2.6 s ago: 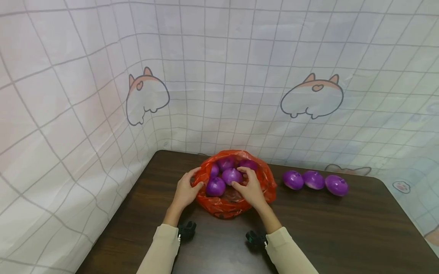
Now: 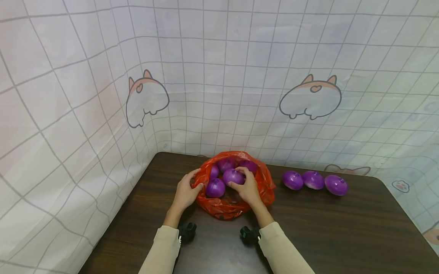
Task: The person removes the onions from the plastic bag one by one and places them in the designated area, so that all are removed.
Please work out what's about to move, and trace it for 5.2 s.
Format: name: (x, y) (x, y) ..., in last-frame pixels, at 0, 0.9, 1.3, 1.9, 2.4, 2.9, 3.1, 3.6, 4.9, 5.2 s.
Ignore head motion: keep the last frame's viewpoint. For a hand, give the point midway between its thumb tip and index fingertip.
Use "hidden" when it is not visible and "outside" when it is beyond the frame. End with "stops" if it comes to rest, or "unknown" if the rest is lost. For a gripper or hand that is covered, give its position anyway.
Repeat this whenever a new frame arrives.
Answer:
purple onion: (233, 177) (236, 175) (238, 175) (248, 175) (265, 179) (283, 182) (290, 184) (296, 191) (295, 196) (296, 197)
right hand: (231, 174) (235, 173) (237, 174) (247, 174) (264, 177) (282, 181) (288, 183) (294, 189) (292, 193) (293, 193)

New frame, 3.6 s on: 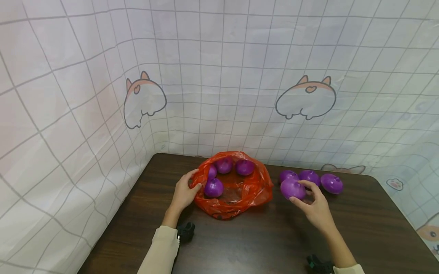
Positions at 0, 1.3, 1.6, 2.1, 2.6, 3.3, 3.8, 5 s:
right hand: (291, 187) (289, 192) (290, 192) (290, 191) (291, 191) (293, 191) (293, 179) (233, 183)

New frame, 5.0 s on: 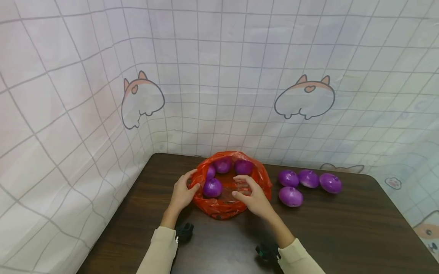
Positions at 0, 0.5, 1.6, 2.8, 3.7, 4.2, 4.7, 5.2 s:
purple onion: (212, 188) (212, 188) (212, 187) (216, 186) (235, 182) (251, 184) (268, 185) (283, 184)
right hand: (232, 183) (223, 180) (212, 182) (217, 181) (235, 180) (251, 182) (269, 185) (284, 183)

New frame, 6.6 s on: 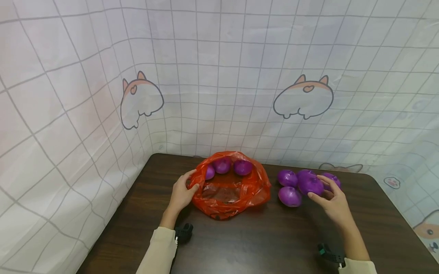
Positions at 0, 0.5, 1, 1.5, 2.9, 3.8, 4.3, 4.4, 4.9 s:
purple onion: (310, 183) (314, 190) (316, 193) (316, 196) stops
right hand: (309, 182) (312, 187) (313, 190) (312, 192) (314, 194) (320, 181) (282, 180) (273, 182) (242, 185)

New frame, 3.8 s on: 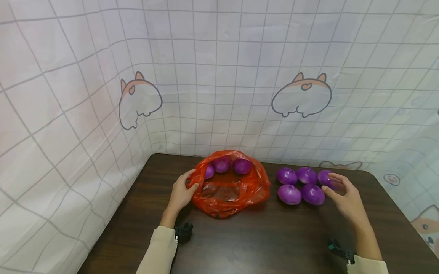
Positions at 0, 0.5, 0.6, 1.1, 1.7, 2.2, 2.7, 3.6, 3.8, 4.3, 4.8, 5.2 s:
purple onion: (209, 171) (209, 171) (209, 171) (209, 171) (209, 171) (209, 171) (209, 171) (209, 170) (210, 170) (215, 175) (230, 176) (251, 179)
right hand: (319, 178) (281, 178) (273, 180) (241, 184) (221, 178) (212, 171) (209, 170) (205, 166) (205, 168) (213, 172) (230, 174) (251, 177)

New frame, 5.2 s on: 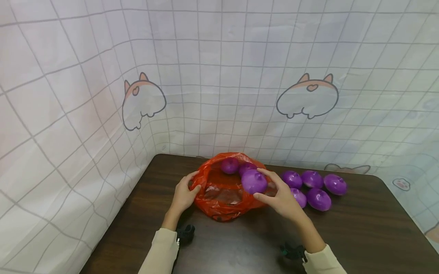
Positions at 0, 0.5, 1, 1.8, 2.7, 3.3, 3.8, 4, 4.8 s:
purple onion: (254, 182) (287, 178) (309, 176) (333, 181) (342, 193) (342, 198) stops
right hand: (254, 180) (286, 177) (307, 174) (330, 178) (338, 190) (338, 194) stops

